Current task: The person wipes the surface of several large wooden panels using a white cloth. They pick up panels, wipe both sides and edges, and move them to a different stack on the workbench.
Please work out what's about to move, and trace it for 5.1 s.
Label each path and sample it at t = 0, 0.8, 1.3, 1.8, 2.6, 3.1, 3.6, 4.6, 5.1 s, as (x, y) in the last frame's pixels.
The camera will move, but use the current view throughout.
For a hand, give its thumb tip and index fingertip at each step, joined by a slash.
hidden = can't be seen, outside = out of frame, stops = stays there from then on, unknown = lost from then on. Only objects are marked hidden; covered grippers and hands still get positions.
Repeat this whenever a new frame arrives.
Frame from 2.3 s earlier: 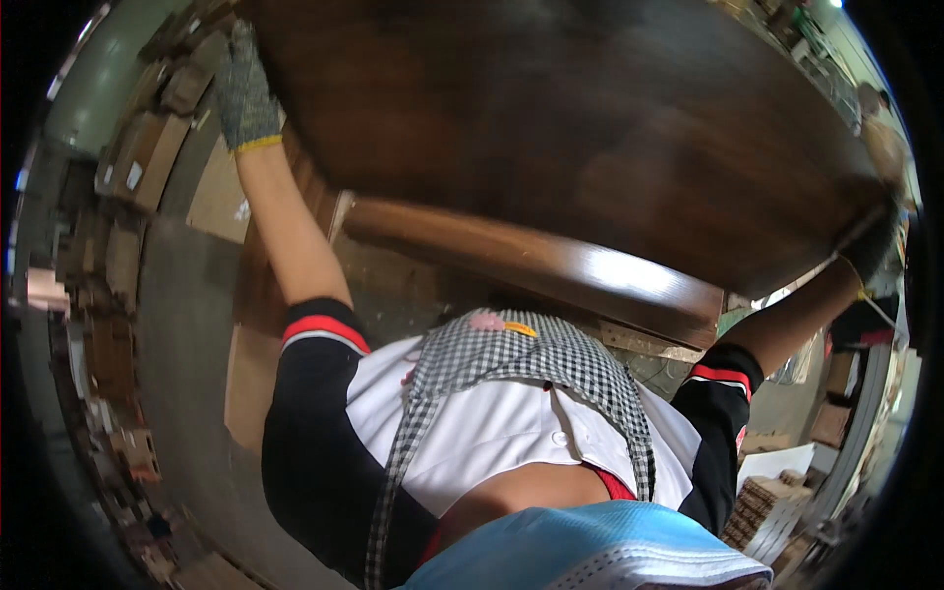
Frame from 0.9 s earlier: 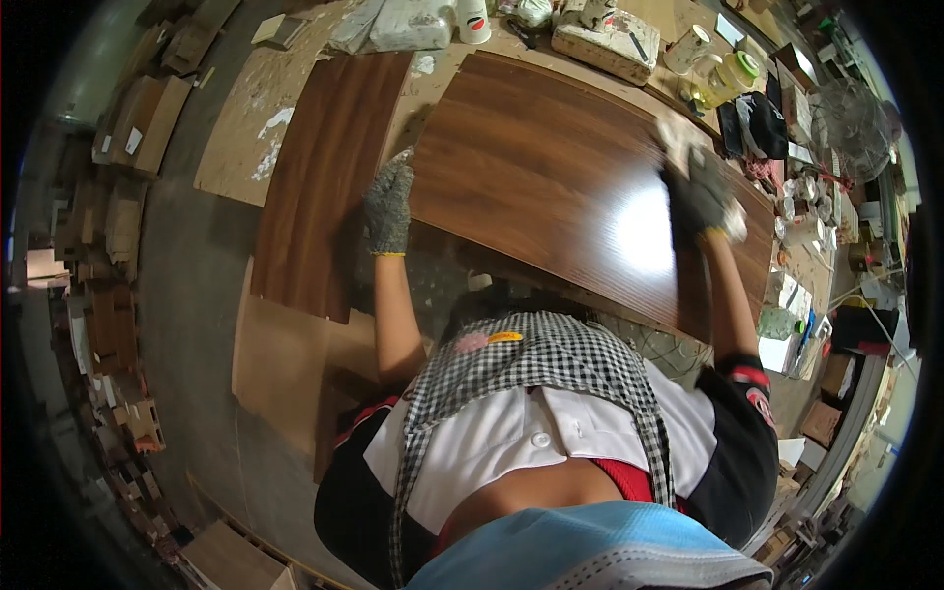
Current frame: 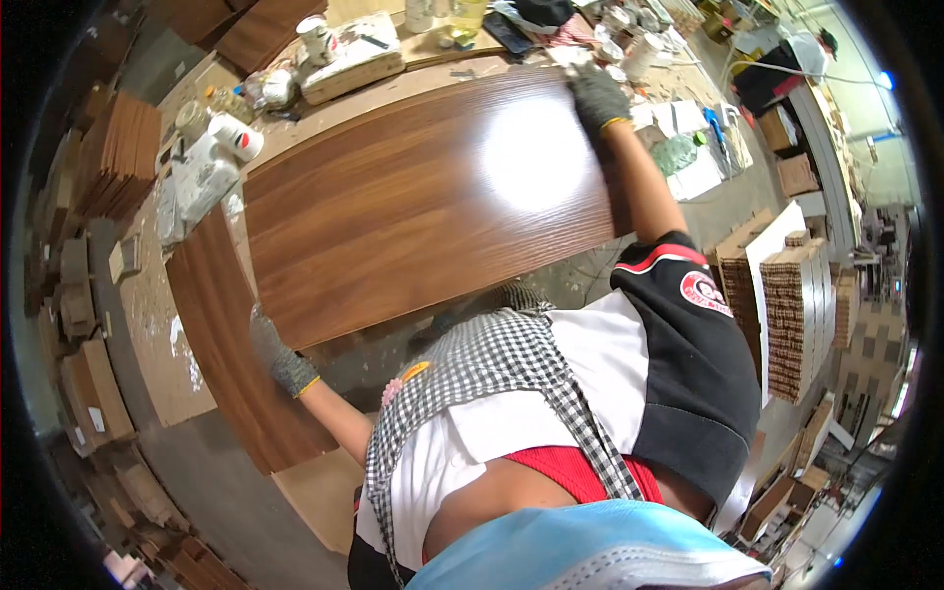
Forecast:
stained white cloth: (578, 71) (468, 158) (372, 251) (394, 183) (303, 283) (321, 142) (657, 114) (718, 219) (714, 151)
green plastic bottle: (677, 153) (677, 153) (677, 153) (677, 153) (677, 153) (677, 153) (677, 153) (735, 179) (691, 169)
left hand: (262, 312)/(258, 299) (260, 322)/(254, 304) (245, 302)/(249, 281) (266, 344)/(262, 322) (293, 331)/(274, 327) (293, 337)/(268, 332) (281, 344)/(264, 330) (276, 357)/(260, 342) (275, 348)/(261, 333)
right hand: (575, 89)/(575, 81) (678, 173)/(677, 178) (397, 306)/(362, 267) (424, 173)/(403, 150) (306, 329)/(282, 319) (276, 191)/(277, 184) (658, 112)/(662, 113) (755, 204)/(749, 192) (713, 150)/(721, 146)

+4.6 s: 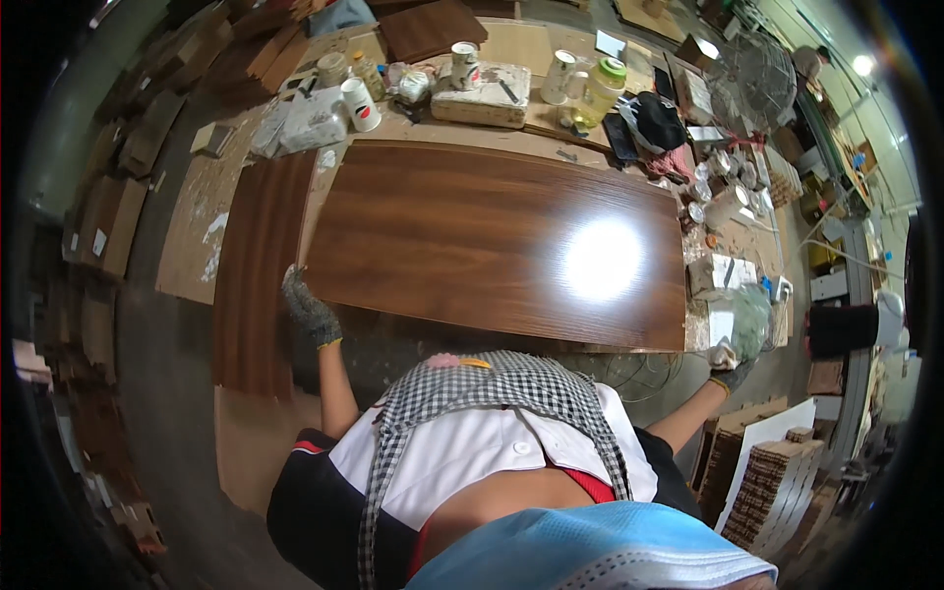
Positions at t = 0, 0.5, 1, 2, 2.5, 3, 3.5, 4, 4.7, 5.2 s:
stained white cloth: (723, 355) (739, 289) (742, 261) (383, 151) (619, 186) (458, 212) (498, 234) stops
small blue-purple sanding pad: hidden hidden hidden hidden hidden hidden (675, 234) (670, 218) (687, 355) (627, 345)
green plastic bottle: (749, 320) (710, 297) stops
left hand: (296, 285)/(290, 268) (300, 276)/(295, 261) (293, 271)/(299, 255) (306, 265)/(307, 250) (298, 268)/(299, 255) (334, 255)/(320, 240) (507, 336)/(547, 295) (486, 324)/(540, 285) (500, 321)/(543, 282) (509, 309)/(529, 272)
right hand: (762, 350)/(759, 337) (737, 287)/(746, 286) (754, 245)/(751, 237) (349, 171)/(347, 150) (592, 201)/(604, 192) (432, 244)/(426, 216) (687, 228)/(685, 219) (670, 224)/(674, 216) (676, 357)/(702, 352) (617, 358)/(651, 341)

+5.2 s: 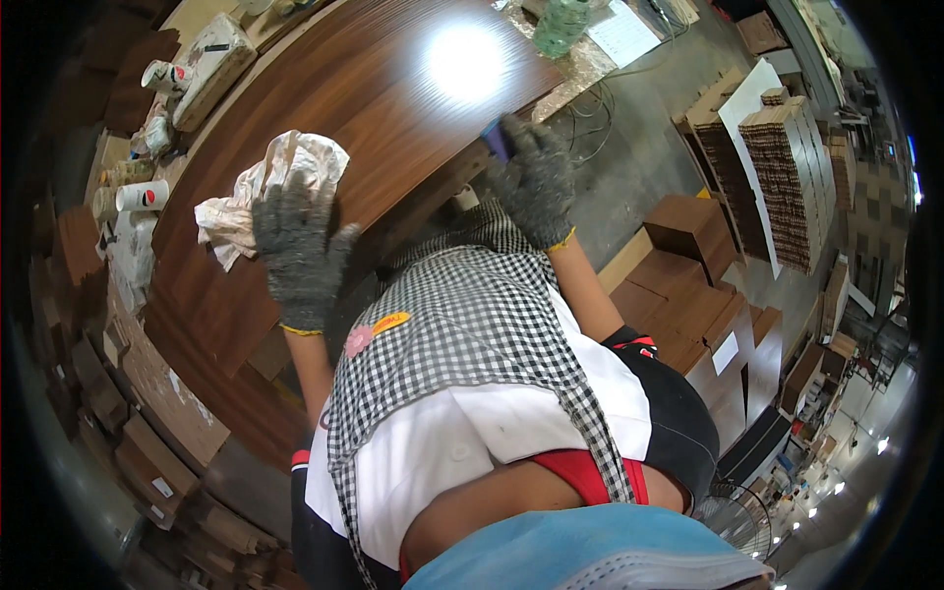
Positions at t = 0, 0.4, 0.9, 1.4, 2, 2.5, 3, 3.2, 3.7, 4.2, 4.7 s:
stained white cloth: (270, 192) (263, 203) (219, 263) stops
small blue-purple sanding pad: (497, 140) (519, 127) (387, 229) (304, 303) (270, 324) (256, 354) (274, 368) (229, 359) (191, 291) (154, 209) (159, 214)
left hand: (350, 227)/(328, 184) (274, 257)/(254, 216) (212, 323)/(190, 314) (196, 350)/(209, 317) (280, 301)/(266, 298) (281, 297)/(270, 294) (281, 301)/(270, 298) (279, 305)/(269, 303) (284, 308)/(267, 306) (288, 305)/(274, 303) (300, 301)/(275, 300)
right hand: (499, 161)/(516, 116) (511, 148)/(530, 110) (396, 255)/(381, 216) (321, 313)/(290, 295) (292, 335)/(252, 322) (282, 355)/(242, 354) (292, 370)/(254, 369) (247, 359)/(219, 357) (206, 280)/(196, 295) (160, 203)/(154, 207) (167, 213)/(160, 215)

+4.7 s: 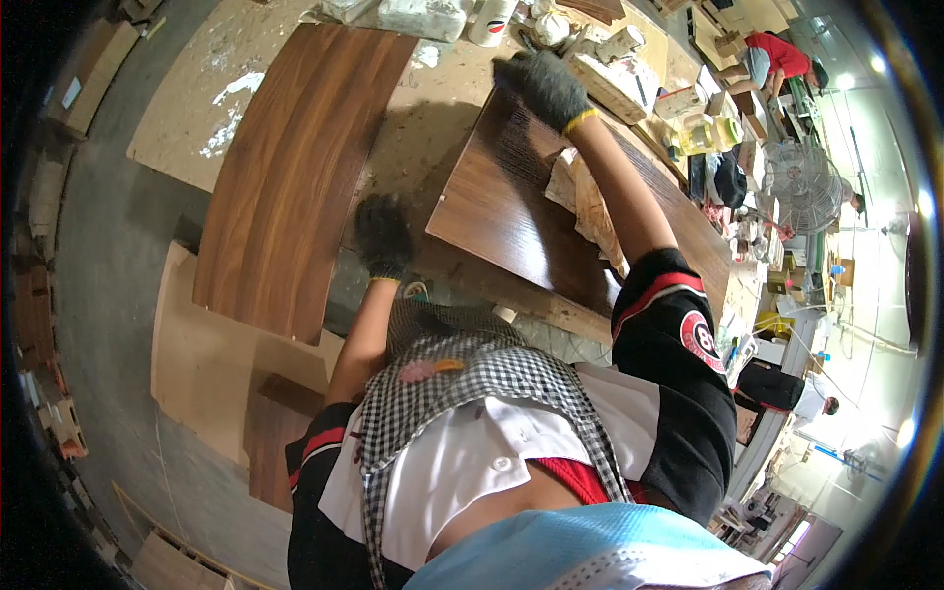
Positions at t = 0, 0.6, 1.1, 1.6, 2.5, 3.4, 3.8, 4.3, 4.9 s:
stained white cloth: (584, 204) (584, 204) (584, 204) (584, 204) (584, 204) (530, 180) (551, 186) (539, 182) (639, 235)
small blue-purple sanding pad: (504, 74) (514, 52) (591, 120) (579, 121) (718, 228) (706, 317) (718, 332) (669, 247) hidden
left hand: (398, 224)/(390, 198) (387, 222)/(385, 205) (379, 221)/(372, 206) (343, 210)/(342, 196) (301, 215)/(292, 192) (513, 194)/(509, 144) (538, 198)/(527, 148) (518, 194)/(520, 152) (570, 235)/(590, 188)
right hand: (503, 80)/(496, 71) (506, 56)/(504, 48) (588, 111)/(590, 107) (585, 119)/(586, 119) (718, 228)/(721, 223) (706, 325)/(714, 307) (715, 340)/(726, 327) (677, 249)/(678, 247) (593, 255)/(611, 222)

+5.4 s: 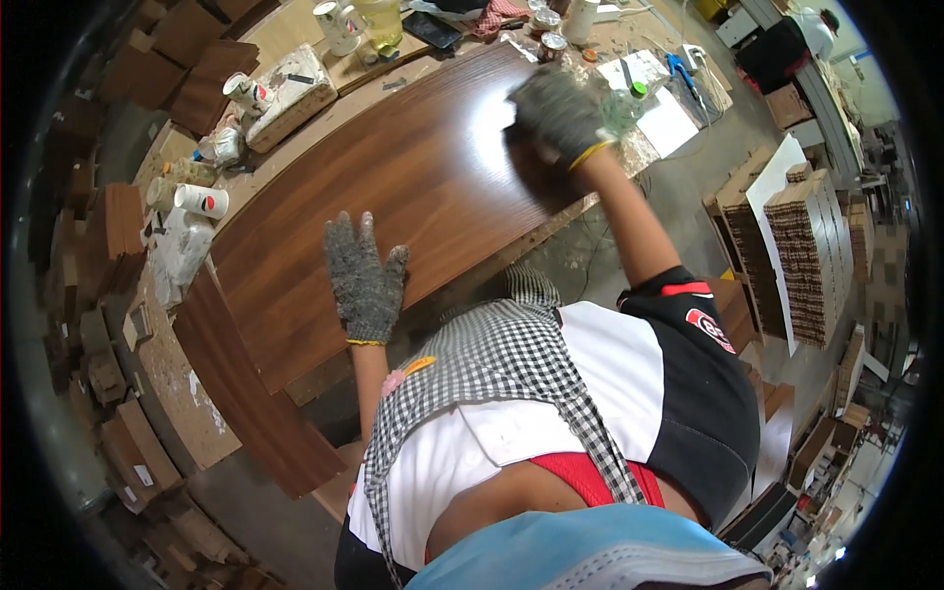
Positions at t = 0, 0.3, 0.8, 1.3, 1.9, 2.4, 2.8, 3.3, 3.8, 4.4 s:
stained white cloth: (549, 106) (610, 119) (565, 162) (581, 189) (290, 343) (320, 362) (315, 355) (401, 273) (336, 280) (270, 289)
left hand: (398, 250)/(363, 216) (398, 244)/(371, 210) (396, 250)/(365, 217) (268, 274)/(228, 268) (259, 303)/(232, 283) (264, 385)/(257, 363) (235, 375)/(248, 353) (258, 351)/(255, 332) (254, 375)/(245, 354) (288, 345)/(276, 338)
right hand: (538, 121)/(525, 106) (597, 120)/(590, 100) (554, 173)/(551, 152) (588, 165)/(579, 140) (314, 361)/(275, 364) (352, 360)/(314, 371) (328, 393)/(317, 406) (441, 291)/(408, 294) (326, 396)/(322, 401) (271, 307)/(252, 300)

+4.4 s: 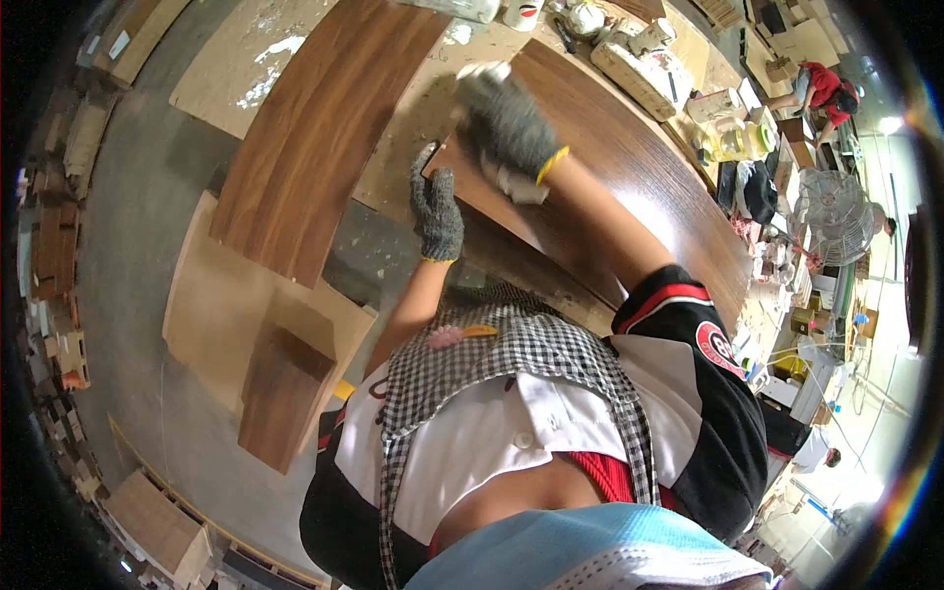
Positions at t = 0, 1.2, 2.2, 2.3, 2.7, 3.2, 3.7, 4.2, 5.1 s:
stained white cloth: (501, 125) (545, 88) (484, 177) (455, 164) (553, 161) (626, 151) (581, 92) (597, 113) (551, 49)
left hand: (443, 167)/(432, 146) (443, 169)/(430, 145) (390, 141)/(411, 132) (371, 136)/(398, 126) (439, 153)/(446, 133) (448, 165)/(443, 139) (517, 123)/(486, 125) (504, 123)/(469, 117) (501, 130)/(477, 115)
right hand: (465, 126)/(459, 100) (500, 86)/(497, 52) (453, 210)/(434, 169) (417, 194)/(398, 170) (528, 201)/(552, 158) (609, 169)/(620, 140) (536, 59)/(537, 45) (568, 80)/(582, 70) (519, 7)/(526, 5)

